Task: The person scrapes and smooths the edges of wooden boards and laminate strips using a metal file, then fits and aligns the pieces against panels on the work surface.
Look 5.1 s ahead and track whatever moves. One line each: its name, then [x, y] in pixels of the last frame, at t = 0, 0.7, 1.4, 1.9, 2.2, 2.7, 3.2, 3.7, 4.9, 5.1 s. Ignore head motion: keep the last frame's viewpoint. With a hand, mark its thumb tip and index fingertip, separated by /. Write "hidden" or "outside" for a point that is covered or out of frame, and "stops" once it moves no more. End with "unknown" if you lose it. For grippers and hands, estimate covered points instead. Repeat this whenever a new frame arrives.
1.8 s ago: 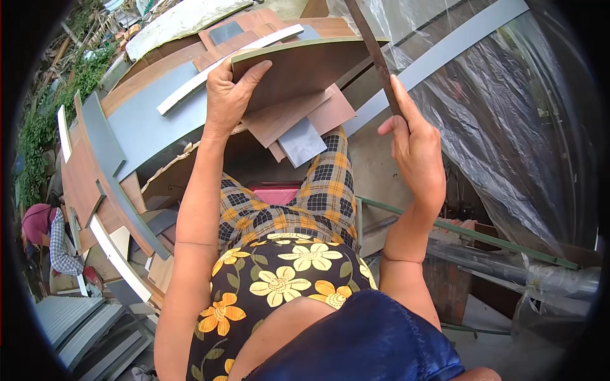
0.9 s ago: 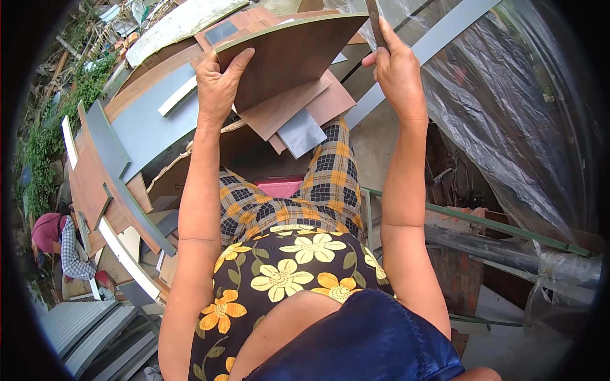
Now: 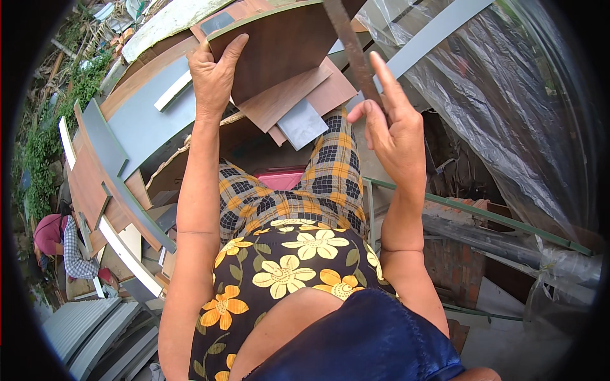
brown wood-grain laminate panel: [276, 50] [280, 47] [277, 64] [273, 62] [273, 63] [272, 61] [273, 63] [274, 61] [268, 79] [268, 74]
flat rusty metal file: [356, 59] [376, 25] [313, 31] [293, 44] [304, 38] [329, 48] [349, 33] [353, 22] [362, 121] [358, 122]
left hand: [244, 39]/[241, 33] [185, 82]/[192, 69] [233, 72]/[229, 61] [233, 74]/[227, 62] [231, 76]/[225, 62] [229, 71]/[226, 60] [230, 73]/[226, 62] [227, 68]/[225, 58] [216, 75]/[210, 73] [218, 69]/[203, 70]
right hand: [367, 103]/[374, 57] [350, 37]/[354, 38] [314, 49]/[316, 20] [319, 106]/[304, 60] [330, 80]/[315, 37] [359, 106]/[348, 58] [366, 71]/[358, 31] [355, 44]/[358, 8] [360, 144]/[366, 122] [354, 146]/[363, 125]

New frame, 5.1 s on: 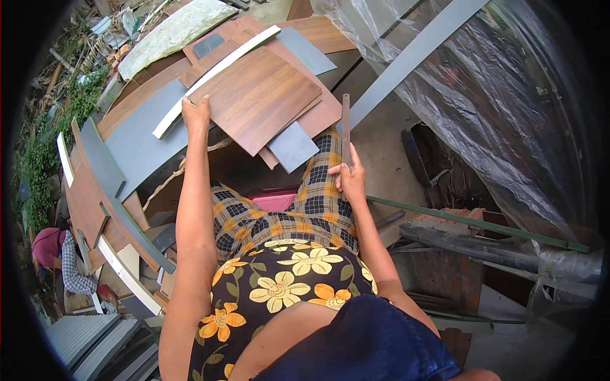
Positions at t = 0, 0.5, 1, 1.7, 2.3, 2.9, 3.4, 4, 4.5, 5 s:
flat rusty metal file: [346, 141] [342, 135] [340, 132] [339, 134] [341, 137] [342, 138] [340, 134] [341, 135] [477, 204] hidden
long green-edged laminate board: [481, 224] [481, 224] [481, 224] [481, 224] [481, 224] [481, 224] [481, 224] [481, 224] [481, 224] [494, 227]
left hand: [207, 94]/[192, 95] [278, 88]/[267, 63] unknown
right hand: [343, 165]/[351, 144] [331, 160]/[341, 143] [330, 157]/[337, 142] [329, 159]/[336, 143] [332, 159]/[337, 144] [333, 157]/[338, 145] [331, 157]/[335, 143] [331, 158]/[337, 142] [451, 194]/[460, 190] [499, 217]/[502, 237]

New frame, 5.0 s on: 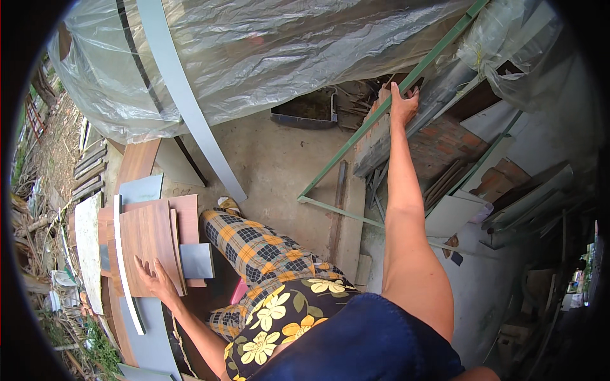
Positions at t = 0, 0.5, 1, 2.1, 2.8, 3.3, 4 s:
long green-edged laminate board: [405, 88] [406, 82] [387, 86] [348, 86] [345, 84] hidden hidden
left hand: [153, 260]/[134, 256] [159, 250]/[140, 242] [162, 236]/[145, 224] [133, 321]/[201, 279] [125, 290]/[183, 239] [124, 271]/[176, 216] [128, 254]/[175, 195]
right hand: [392, 82]/[418, 87] [389, 90]/[411, 83] [363, 106]/[389, 90] [327, 113]/[335, 97] [325, 110]/[335, 91] unknown

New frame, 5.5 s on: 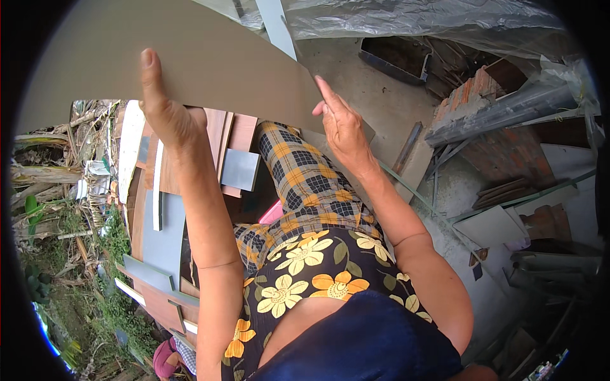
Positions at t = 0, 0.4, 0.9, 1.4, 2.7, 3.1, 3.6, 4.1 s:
flat rusty metal file: [318, 90] [357, 124] [360, 129] [347, 128] [336, 125] [321, 112] [77, 94] [138, 85]
long green-edged laminate board: [205, 62] [204, 98] [207, 113] [207, 130] [192, 139] [145, 125] [113, 112] [125, 117]
left hand: [146, 53]/[159, 36] [122, 115]/[128, 87] [115, 134]/[118, 108] [105, 164]/[105, 137] [109, 175]/[107, 150] [133, 146]/[130, 121] [139, 129]/[142, 95] [139, 137]/[139, 107]
right hand: [324, 112]/[318, 79] [365, 141]/[359, 125] [372, 148]/[363, 131] [366, 149]/[357, 134] [352, 139]/[346, 125] [338, 129]/[328, 114] [112, 108]/[79, 82] [201, 106]/[161, 79]

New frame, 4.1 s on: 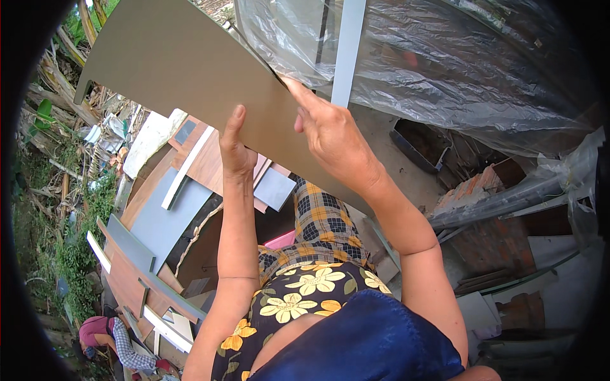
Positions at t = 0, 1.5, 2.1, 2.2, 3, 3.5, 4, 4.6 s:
flat rusty metal file: [273, 70] [359, 146] [331, 152] [329, 154] [358, 151] [285, 141] [238, 196] [319, 180]
long green-edged laminate board: [234, 86] [305, 89] [274, 139] [268, 144] [273, 164] [275, 160] [278, 162] [285, 159]
left hand: [240, 108]/[245, 87] [272, 43]/[274, 13] [99, 95]/[115, 67] [94, 116]/[107, 87] [159, 182]/[188, 157] [164, 178]/[194, 152] [171, 180]/[191, 147] [168, 175]/[183, 142]
right hand: [310, 117]/[292, 79] [360, 172]/[367, 160] [339, 175]/[343, 168] [338, 177]/[341, 169] [367, 169]/[369, 158] [308, 185]/[297, 151] [260, 208]/[228, 173] [324, 182]/[312, 158]

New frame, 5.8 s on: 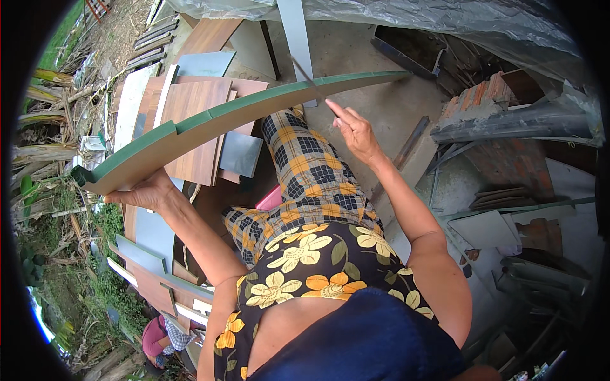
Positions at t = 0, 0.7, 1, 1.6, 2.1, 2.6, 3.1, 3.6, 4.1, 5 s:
flat rusty metal file: [316, 90] [375, 79] [360, 77] [350, 84] [341, 67] [319, 79] [305, 96] [321, 104] [278, 116] [252, 130]
long green-edged laminate board: [234, 112] [232, 113] [228, 116] [230, 117] [236, 117] [215, 144] [221, 148] [212, 160] [217, 190] [253, 176]
left hand: [106, 201]/[107, 161] [102, 199]/[103, 159] [100, 203]/[105, 159] [106, 204]/[106, 166] [107, 207]/[110, 169] [82, 245]/[85, 206] [78, 219]/[92, 174] [93, 229]/[110, 194] [104, 275]/[115, 252] [150, 254]/[150, 235]
right hand: [347, 115]/[340, 95] [375, 97]/[371, 82] [370, 94]/[364, 80] [360, 107]/[354, 90] [339, 99]/[344, 67] [323, 110]/[326, 81] [305, 134]/[312, 102] [329, 130]/[331, 107] [298, 156]/[295, 120] [280, 162]/[270, 129]

